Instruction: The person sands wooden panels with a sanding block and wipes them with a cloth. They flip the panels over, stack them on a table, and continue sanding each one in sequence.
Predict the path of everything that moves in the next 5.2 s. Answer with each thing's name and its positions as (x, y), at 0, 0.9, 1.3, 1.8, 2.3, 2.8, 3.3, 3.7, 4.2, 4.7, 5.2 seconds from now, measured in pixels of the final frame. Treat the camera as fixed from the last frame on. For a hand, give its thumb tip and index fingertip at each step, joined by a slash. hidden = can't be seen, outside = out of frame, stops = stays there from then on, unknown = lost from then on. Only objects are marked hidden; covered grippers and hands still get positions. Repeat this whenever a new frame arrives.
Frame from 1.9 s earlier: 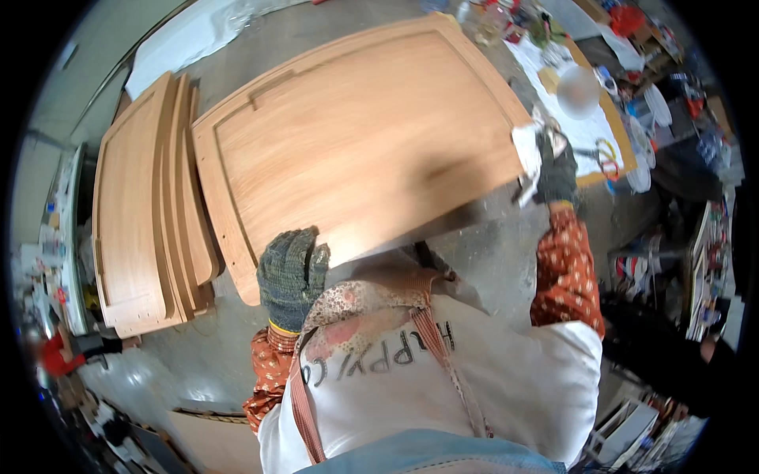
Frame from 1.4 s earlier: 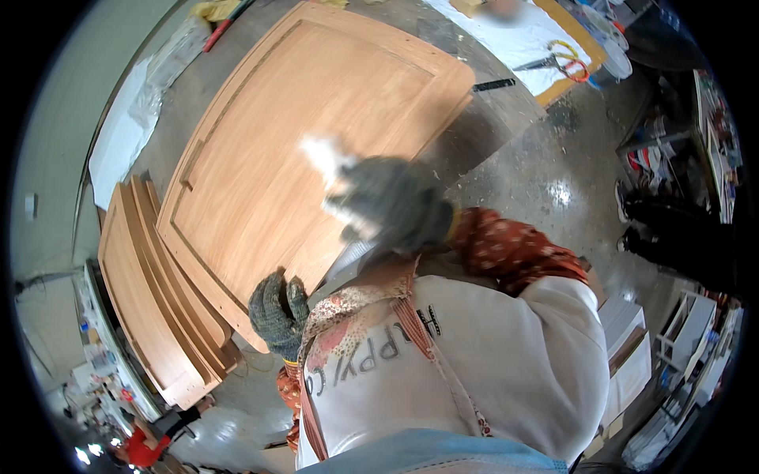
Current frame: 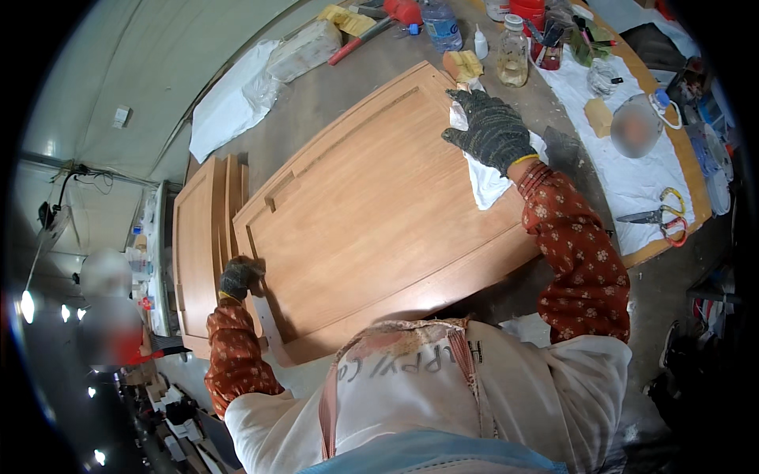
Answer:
wooden panel with rectangular slot: (374, 219) (305, 95) (329, 98) (346, 100) (405, 191) (345, 198) stops
stained white cloth: (489, 160) (498, 83) (521, 80) (530, 101) (582, 229) (540, 178) (351, 195) (301, 283) (292, 247) (275, 268) (333, 166)
left hand: (256, 271)/(254, 267) (158, 245)/(147, 240) (163, 257)/(147, 247) (177, 267)/(175, 252) (247, 294)/(235, 277) (249, 316)/(242, 302) (242, 311)/(238, 298) (251, 317)/(245, 303) (252, 316)/(245, 305) (258, 309)/(245, 294) (293, 290)/(278, 266)
right hand: (449, 134)/(451, 93) (511, 24)/(476, 3) (520, 24)/(495, 8) (526, 49)/(521, 18) (591, 184)/(595, 152) (557, 140)/(568, 109) (380, 225)/(352, 193) (284, 316)/(271, 313) (302, 272)/(286, 254) (269, 276)/(264, 259) (308, 187)/(311, 144)

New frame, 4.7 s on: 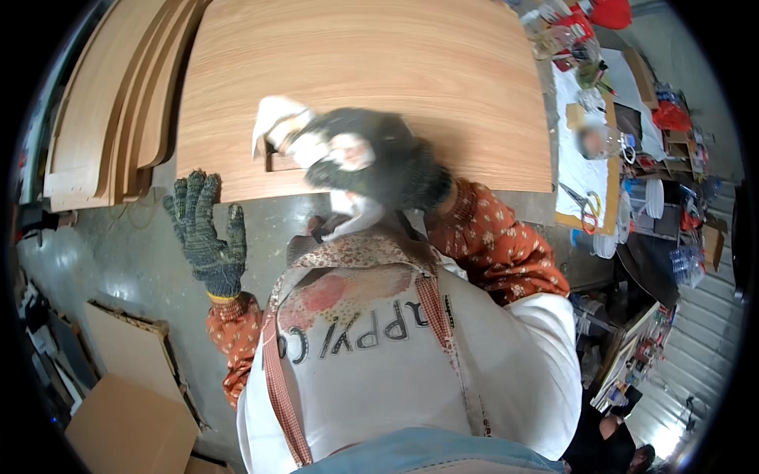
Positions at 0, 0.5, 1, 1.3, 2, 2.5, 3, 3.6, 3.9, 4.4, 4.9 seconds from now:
stained white cloth: (320, 154) (525, 120) (411, 179) (411, 179) (411, 179) (411, 179) (411, 179) (411, 179) (411, 179) (411, 179) (356, 103)
gray sandpaper piece: hidden hidden hidden (546, 111) (432, 29) (244, 115) (269, 186) (271, 156) (322, 156) (548, 42) hidden
left hand: (234, 202)/(221, 175) (309, 185)/(314, 149) (323, 177)/(310, 146) (315, 181)/(300, 148) (226, 168)/(179, 192) (217, 176)/(173, 206) (213, 180)/(169, 211) (214, 181)/(173, 206) (214, 181)/(172, 207) (215, 176)/(159, 192) (183, 208)/(145, 235)
right hand: (327, 170)/(323, 138) (478, 106)/(513, 73) (547, 112)/(553, 107) (539, 111)/(554, 104) (466, 67)/(445, 32) (309, 169)/(272, 202) (284, 169)/(239, 172) (313, 147)/(240, 146) (344, 123)/(278, 130) (535, 53)/(552, 32) (344, 103)/(310, 45)

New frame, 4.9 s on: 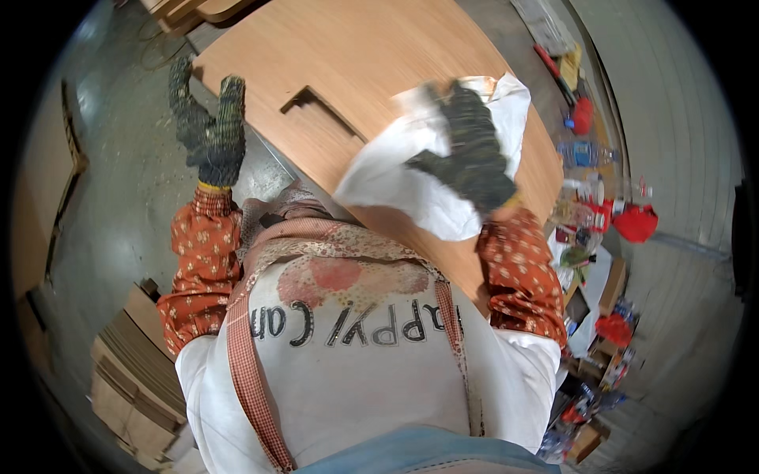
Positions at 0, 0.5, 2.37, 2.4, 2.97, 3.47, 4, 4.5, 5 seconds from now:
stained white cloth: (433, 160) (333, 90) (255, 182) (265, 192) (335, 243) (343, 227) (332, 234) (337, 227) (281, 167)
yellow-orange sanding sponge: hidden hidden (564, 228) (558, 214) (314, 170) (289, 137) (342, 130) (348, 151) (477, 165)
left hand: (235, 80)/(190, 62) (230, 85)/(199, 68) (287, 168)/(300, 143) (289, 173)/(302, 148) (345, 241)/(360, 220) (344, 202)/(353, 179) (343, 206)/(363, 184) (339, 207)/(351, 185) (360, 191)/(377, 152)
right hand: (415, 147)/(442, 89) (326, 109)/(315, 96) (577, 242)/(585, 216) (574, 234)/(581, 204) (370, 178)/(346, 160) (361, 153)/(333, 129) (391, 137)/(376, 109) (405, 172)/(381, 142) (484, 175)/(508, 144)

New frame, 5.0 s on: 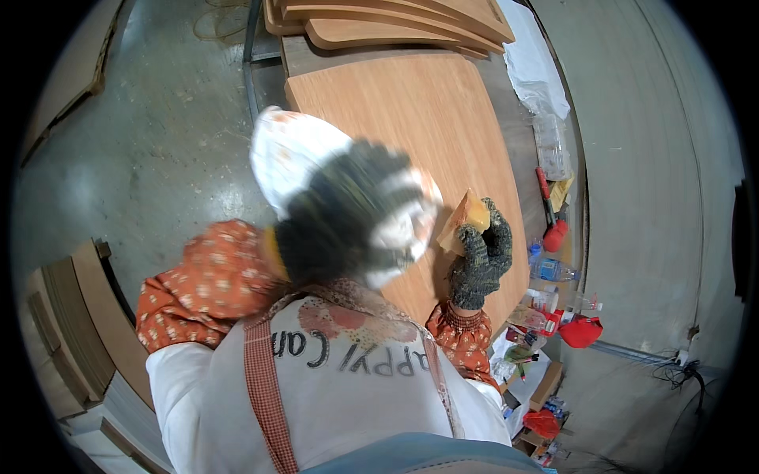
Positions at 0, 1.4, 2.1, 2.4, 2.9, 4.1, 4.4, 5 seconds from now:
wooden panel with rectangular slot: (421, 172) (421, 172) (421, 172) (421, 172) (421, 172) (421, 172) (421, 172) (431, 231)
stained white cloth: (332, 184) (270, 112) (236, 55) (216, 42) (392, 90) (547, 313) (544, 358) (524, 417)
yellow-orange sanding sponge: (465, 222) (394, 66) (463, 142) (483, 169) (503, 314) (470, 378) stops
left hand: (376, 223)/(397, 196) (280, 136)/(271, 124) (286, 127)/(273, 101) (306, 106)/(299, 78) (376, 100)/(386, 75) (508, 247)/(513, 244) (496, 336)/(514, 329) (343, 87)/(329, 55)
right hand: (465, 231)/(486, 211) (389, 73)/(397, 45) (357, 39)/(361, 30) (479, 174)/(491, 151) (505, 321)/(516, 314) (467, 381)/(483, 391) (472, 332)/(507, 333) (442, 327)/(471, 321)

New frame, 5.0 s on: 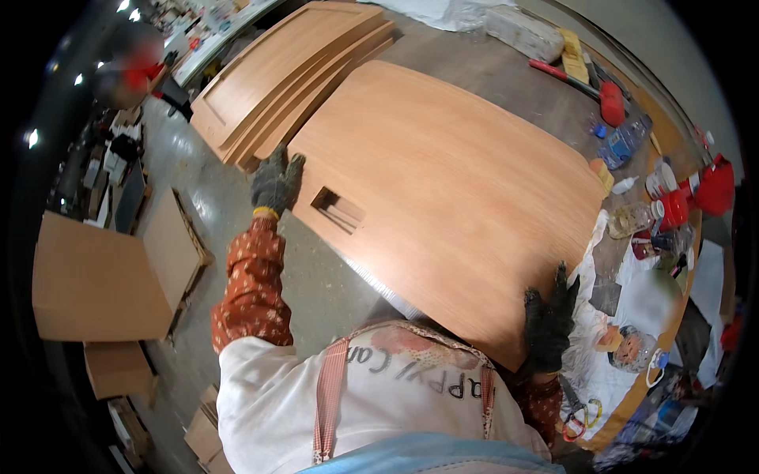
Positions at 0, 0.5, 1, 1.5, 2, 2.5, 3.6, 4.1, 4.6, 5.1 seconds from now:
wooden panel with rectangular slot: (451, 201) (428, 231) (423, 230) (405, 215) (336, 151) (245, 89) (260, 70) stops
left hand: (299, 159)/(280, 149) (287, 243)/(286, 237) (290, 244)/(295, 235) (263, 230)/(267, 209) (231, 200)/(229, 176) (173, 180)/(165, 170) (202, 163)/(202, 155) (138, 129)/(131, 117) (165, 129)/(162, 112) (204, 142)/(200, 117)
right hand: (532, 294)/(560, 267) (571, 298)/(596, 273) (564, 315)/(591, 286) (484, 343)/(500, 311) (501, 312)/(496, 285) (354, 93)/(327, 74) (359, 52)/(356, 42) (471, 163)/(476, 148) (453, 168)/(456, 152) (541, 279)/(550, 262)

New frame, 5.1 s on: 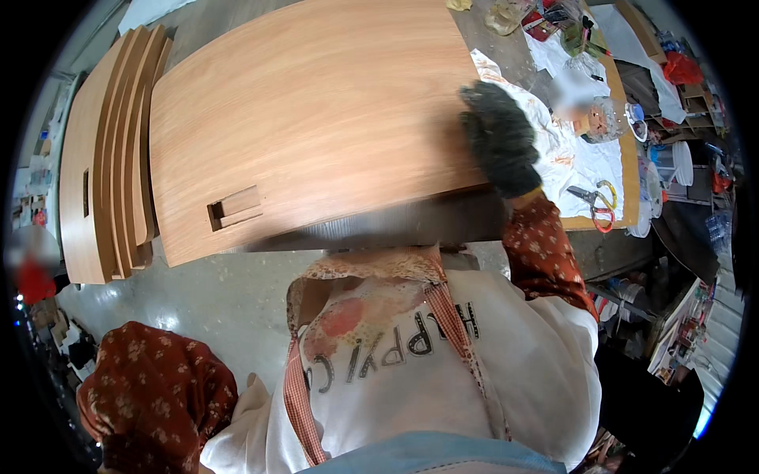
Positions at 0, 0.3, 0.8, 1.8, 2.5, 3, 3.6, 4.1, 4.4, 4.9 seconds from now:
stained white cloth: (534, 124) (509, 118) (519, 119) (180, 210) (181, 202) (176, 230) (159, 219) (158, 232) (150, 232) (151, 234)
gray sandpaper piece: (544, 89) (544, 89) (544, 89) (544, 89) (544, 89) (544, 89) (544, 89) (522, 84) (528, 72) (270, 161)
left hand: (76, 298)/(56, 282) (75, 265)/(53, 246) (111, 176)/(88, 152) (202, 198)/(188, 182) (212, 201)/(197, 189) (200, 224)/(184, 218) (172, 218)/(163, 215) (177, 220)/(155, 210) (178, 221)/(167, 215) (175, 201)/(167, 209)
right hand: (472, 113)/(468, 92) (520, 151)/(528, 111) (540, 134)/(544, 105) (470, 142)/(476, 104) (579, 133)/(594, 107) (577, 135)/(587, 113) (646, 149)/(657, 133) (507, 82)/(526, 71) (517, 91)/(522, 68) (325, 169)/(274, 168)

